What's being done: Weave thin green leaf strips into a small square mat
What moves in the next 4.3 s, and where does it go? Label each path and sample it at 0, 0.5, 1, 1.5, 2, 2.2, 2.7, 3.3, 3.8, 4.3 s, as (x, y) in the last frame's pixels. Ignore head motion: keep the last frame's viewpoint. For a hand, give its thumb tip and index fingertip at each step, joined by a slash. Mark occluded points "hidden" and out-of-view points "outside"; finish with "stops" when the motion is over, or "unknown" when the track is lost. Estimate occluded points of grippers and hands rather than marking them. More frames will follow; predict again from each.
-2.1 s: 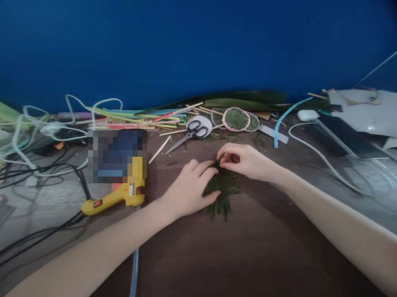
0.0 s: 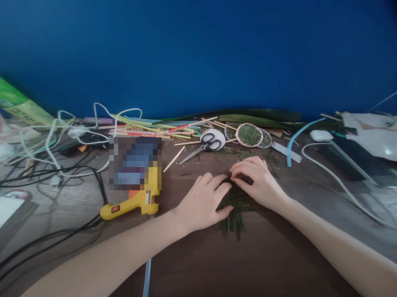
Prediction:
woven green leaf mat: (234, 200) (233, 200) (228, 197) (227, 197) (227, 197) (228, 197) (226, 194) stops
left hand: (231, 207)/(230, 189) (231, 207)/(230, 189) (221, 196)/(220, 178) (221, 195)/(218, 180) (222, 195)/(217, 179) (222, 195)/(217, 179) (218, 193)/(216, 179) (218, 191)/(216, 178) (218, 191)/(216, 183) (219, 189)/(216, 182)
right hand: (234, 177)/(235, 181) (234, 177)/(234, 181) (236, 179)/(235, 183) (236, 178)/(236, 180) (237, 178)/(237, 180) (237, 177)/(233, 175) (238, 174)/(233, 169) (237, 174)/(235, 169) (239, 181)/(236, 175) (240, 177)/(236, 176)

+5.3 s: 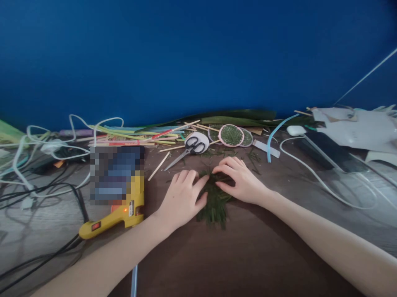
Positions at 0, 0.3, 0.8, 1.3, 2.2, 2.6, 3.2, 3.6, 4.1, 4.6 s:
left hand: (204, 191)/(208, 177) (204, 191)/(208, 177) (203, 191)/(208, 179) (203, 191)/(209, 178) (203, 190)/(204, 178) (203, 190)/(203, 180) (196, 188)/(196, 181) stops
right hand: (219, 181)/(215, 174) (219, 181)/(214, 177) (220, 180)/(217, 178) (222, 181)/(217, 184) (222, 177)/(219, 177) (220, 180)/(216, 178) stops

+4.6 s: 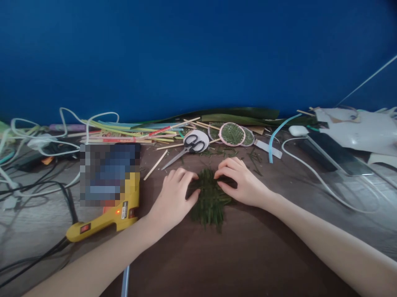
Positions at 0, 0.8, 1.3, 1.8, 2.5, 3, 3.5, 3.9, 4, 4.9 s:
left hand: (195, 189)/(196, 182) (195, 189)/(200, 182) (195, 189)/(201, 180) (195, 188)/(198, 179) (195, 188)/(197, 179) (195, 188)/(196, 180) (200, 194)/(197, 184) (203, 196)/(207, 185) (202, 194)/(206, 186) (208, 204)/(205, 182)
right hand: (222, 181)/(218, 181) (221, 181)/(218, 182) (222, 181)/(218, 179) (222, 182)/(218, 180) (222, 181)/(219, 182) (219, 185)/(215, 177) (220, 184)/(215, 176) (227, 175)/(218, 179) (229, 173)/(219, 176) (218, 186)/(215, 182)

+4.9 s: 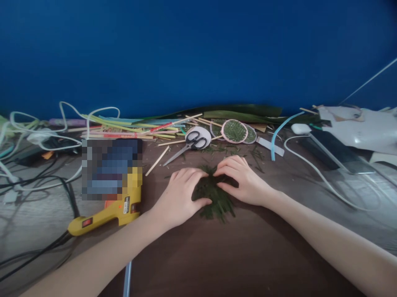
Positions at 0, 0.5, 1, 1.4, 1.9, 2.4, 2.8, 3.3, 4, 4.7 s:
left hand: (210, 200)/(207, 179) (205, 189)/(205, 179) (204, 188)/(206, 178) (198, 183)/(202, 178) (200, 188)/(206, 186) (198, 187)/(198, 176) (199, 188)/(197, 178) (200, 189)/(199, 180) (201, 189)/(198, 181) (195, 190)/(201, 178)
right hand: (220, 182)/(217, 178) (222, 180)/(216, 181) (222, 183)/(217, 184) (229, 173)/(221, 173) (231, 173)/(224, 173) (220, 186)/(217, 183) (224, 176)/(219, 173) (214, 188)/(209, 181) (214, 189)/(209, 181) (218, 188)/(212, 184)

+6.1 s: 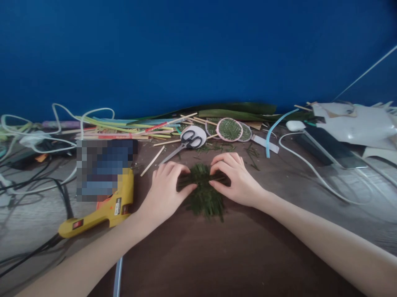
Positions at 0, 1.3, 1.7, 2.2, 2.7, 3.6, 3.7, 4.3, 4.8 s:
right hand: (213, 181)/(213, 177) (211, 182)/(210, 175) (211, 182)/(210, 174) (211, 182)/(211, 176) (214, 180)/(214, 177) (212, 180)/(206, 172) (213, 180)/(205, 173) (213, 181)/(206, 174) (216, 177)/(209, 174)

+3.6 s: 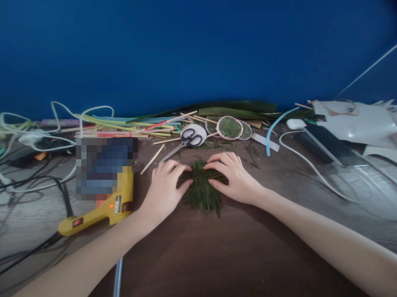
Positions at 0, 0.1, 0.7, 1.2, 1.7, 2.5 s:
left hand: (189, 180)/(189, 172) (189, 179)/(190, 172) (189, 180)/(193, 172) (191, 180)/(192, 175) (190, 190)/(202, 188) (189, 181)/(192, 169)
right hand: (212, 179)/(206, 171) (213, 179)/(205, 172) (213, 179)/(206, 172) (216, 176)/(209, 172) (220, 170)/(208, 171) (217, 175)/(208, 170)

